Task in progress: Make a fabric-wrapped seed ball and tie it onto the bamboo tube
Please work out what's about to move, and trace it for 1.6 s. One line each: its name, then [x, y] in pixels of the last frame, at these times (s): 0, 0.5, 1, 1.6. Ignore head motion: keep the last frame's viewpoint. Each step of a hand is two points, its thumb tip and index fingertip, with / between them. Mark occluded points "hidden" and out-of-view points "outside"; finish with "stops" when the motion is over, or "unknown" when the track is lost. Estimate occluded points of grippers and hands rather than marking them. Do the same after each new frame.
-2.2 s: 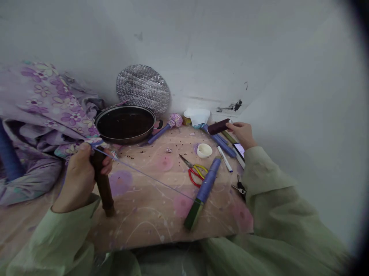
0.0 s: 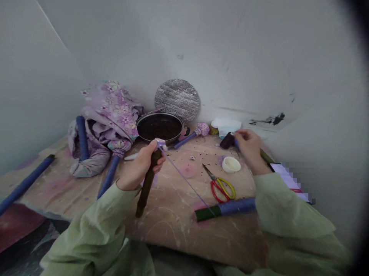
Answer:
brown bamboo tube with fabric ball: [149, 179] [177, 178] [186, 178] [186, 188]
left hand: [158, 140]/[162, 156] [197, 143]/[195, 159] [207, 147]/[205, 164] [206, 151]/[204, 170]
right hand: [236, 135]/[233, 133] [208, 160]/[204, 164] [224, 160]/[220, 162] [215, 160]/[208, 155]

